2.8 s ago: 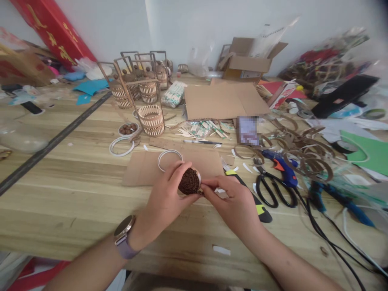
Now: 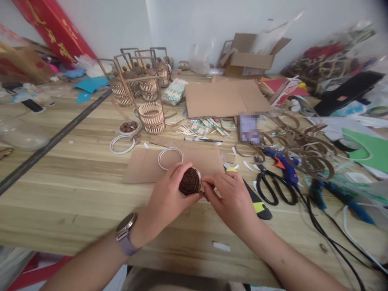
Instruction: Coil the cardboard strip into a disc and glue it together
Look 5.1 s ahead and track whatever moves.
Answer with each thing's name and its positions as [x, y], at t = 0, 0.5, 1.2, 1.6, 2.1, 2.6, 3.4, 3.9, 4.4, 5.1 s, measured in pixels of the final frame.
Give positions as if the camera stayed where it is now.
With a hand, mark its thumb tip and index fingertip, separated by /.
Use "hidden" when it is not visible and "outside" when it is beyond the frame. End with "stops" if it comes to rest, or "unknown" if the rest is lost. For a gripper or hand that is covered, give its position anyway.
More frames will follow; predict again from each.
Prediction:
coiled cardboard disc: [190, 181] [191, 182] [189, 182] [188, 181] [189, 182] [193, 187] [191, 189] [191, 189] [200, 218] [189, 183]
corrugated cardboard strip: [178, 122] [178, 122] [178, 122] [178, 122] [178, 122] [178, 122] [178, 122] [197, 93] [222, 182] [223, 176]
white tape backing scrap: [199, 176] [200, 178] [256, 157] [254, 151] hidden hidden hidden hidden hidden hidden
left hand: [195, 190]/[193, 166] [194, 189]/[193, 166] [196, 193]/[192, 166] [198, 193]/[190, 165] [199, 194]/[193, 166] [203, 202]/[199, 170] [195, 203]/[195, 170] [199, 209]/[194, 170] [207, 259]/[212, 190] [181, 173]/[197, 167]
right hand: [205, 181]/[202, 187] [206, 185]/[203, 190] [257, 160]/[257, 157] [254, 153]/[250, 155] [207, 192]/[207, 194] [205, 188]/[211, 192] [192, 119]/[193, 115] [212, 93]/[204, 95] [235, 183]/[230, 189] [252, 177]/[241, 166]

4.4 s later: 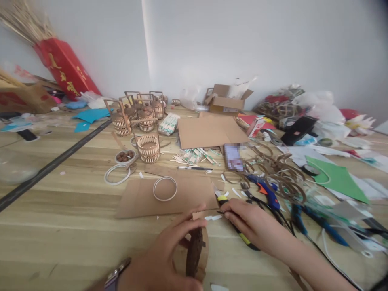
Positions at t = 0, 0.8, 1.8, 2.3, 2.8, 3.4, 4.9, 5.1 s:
coiled cardboard disc: [196, 252] [184, 214] [191, 226] [192, 229] [187, 229] [186, 234] [181, 214] [169, 183]
corrugated cardboard strip: [213, 212] [214, 205] [242, 216] [242, 216] [237, 218] [237, 217] [198, 214] [192, 201]
left hand: outside/[205, 221] [177, 205]/[191, 197] [192, 225]/[206, 227] [192, 229]/[207, 231] [199, 227]/[203, 237] [195, 241]/[201, 219] [164, 210]/[189, 195] [147, 186]/[174, 185]
right hand: [225, 212]/[221, 218] [239, 205]/[229, 194] [205, 225]/[198, 217] [204, 228]/[196, 221] [201, 230]/[193, 227] [199, 235]/[192, 224] [200, 213]/[187, 203] [181, 176]/[177, 168]

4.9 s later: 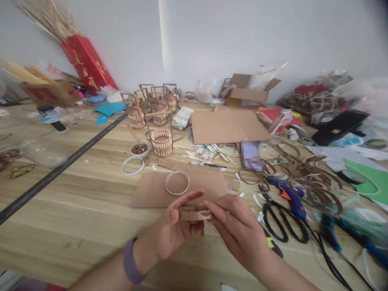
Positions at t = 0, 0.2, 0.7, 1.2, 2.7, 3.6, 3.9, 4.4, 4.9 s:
coiled cardboard disc: [194, 213] [181, 179] [163, 134] [174, 152] [199, 219] [195, 214] [200, 220] [204, 230] [205, 229]
corrugated cardboard strip: [213, 215] [207, 200] [179, 154] [192, 161] [233, 205] [228, 204] [225, 187] [227, 190] [237, 197]
left hand: [178, 207]/[202, 193] [160, 181]/[187, 181] [166, 175]/[177, 179] [163, 172]/[170, 175] [195, 217]/[205, 207] [205, 230]/[194, 191] [203, 233]/[203, 197] [206, 243]/[211, 207] [203, 239]/[211, 209]
right hand: [214, 213]/[201, 202] [195, 173]/[190, 164] [168, 130]/[171, 131] [184, 151]/[188, 154] [299, 208]/[293, 204] [208, 218]/[217, 234] [210, 219]/[220, 236] [211, 225]/[225, 240] [212, 219]/[222, 233]

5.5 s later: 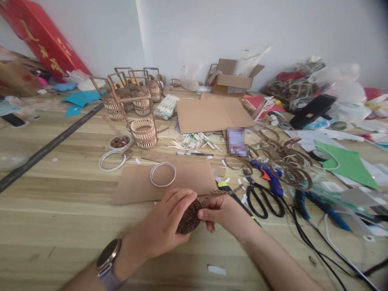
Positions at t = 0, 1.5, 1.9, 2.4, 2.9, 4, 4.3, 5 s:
coiled cardboard disc: [190, 216] [192, 213] [187, 196] [188, 202] [181, 202] [181, 211] [181, 210] [186, 229]
corrugated cardboard strip: [218, 192] [206, 192] [209, 187] [197, 192] [209, 205] [210, 234] [217, 243] [219, 270]
thin white tape roll: [163, 175] [163, 175] [163, 175] [163, 175] [163, 175] [163, 174] [172, 175] [189, 186]
left hand: [183, 220]/[198, 195] [178, 217]/[199, 197] [186, 211]/[180, 176] [182, 211]/[186, 183] [194, 214]/[189, 184] [189, 235]/[191, 194] [187, 230]/[189, 194] [186, 255]/[198, 212]
right hand: [195, 213]/[207, 221] [196, 210]/[209, 219] [194, 201]/[204, 215] [193, 206]/[202, 222] [193, 212]/[196, 202] [178, 182]/[171, 179] [182, 182]/[179, 182] [211, 185]/[200, 174]

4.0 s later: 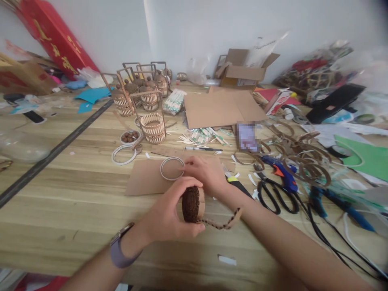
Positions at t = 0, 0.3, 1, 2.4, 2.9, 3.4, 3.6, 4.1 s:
coiled cardboard disc: [193, 204] [192, 203] [196, 221] [192, 206] [194, 201] stops
corrugated cardboard strip: [222, 226] [229, 235] [231, 260] [227, 231] [229, 227] [231, 228] [230, 225] [229, 220]
thin white tape roll: [173, 168] [182, 169] [201, 179] [188, 174] [181, 174] stops
small white tape piece: hidden hidden hidden [239, 163] [212, 197] [208, 196] [207, 196] [205, 194]
left hand: [201, 226]/[202, 187] [198, 221]/[200, 188] [197, 245]/[209, 205] [201, 231]/[202, 193] [205, 223]/[200, 185] [205, 223]/[200, 186] [205, 223]/[200, 186] [203, 219]/[201, 184]
right hand: [187, 176]/[181, 173] [191, 176]/[189, 176] [222, 179]/[211, 169] [236, 165]/[237, 167] [213, 199]/[211, 196] [208, 200]/[208, 197] [207, 198]/[207, 195] [205, 194]/[206, 194]

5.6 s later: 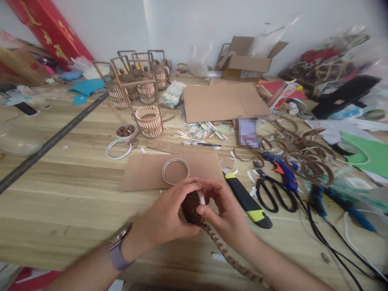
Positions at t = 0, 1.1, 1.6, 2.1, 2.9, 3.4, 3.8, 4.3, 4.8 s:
coiled cardboard disc: [193, 207] [188, 195] [188, 196] [188, 196] [188, 195] [187, 194] [188, 194] [191, 198] [189, 195]
corrugated cardboard strip: [232, 260] [225, 228] [222, 236] [217, 240] [219, 238] [216, 234] [216, 232] [214, 237] [218, 228]
small white tape piece: [202, 199] [198, 194] [198, 194] [198, 195] [198, 194] [197, 191] stops
left hand: [197, 225]/[204, 187] [191, 209]/[199, 187] [191, 207]/[200, 186] [193, 207]/[201, 187] [191, 208]/[200, 187] [192, 203]/[198, 181] [191, 205]/[199, 183] [190, 205]/[196, 177] [188, 203]/[190, 175]
right hand: [196, 207]/[197, 184] [203, 195]/[201, 201] [204, 196]/[199, 200] [204, 196]/[200, 200] [204, 195]/[198, 199] [205, 194]/[198, 196] [204, 195]/[200, 199] [207, 196]/[205, 204] [203, 194]/[199, 196]

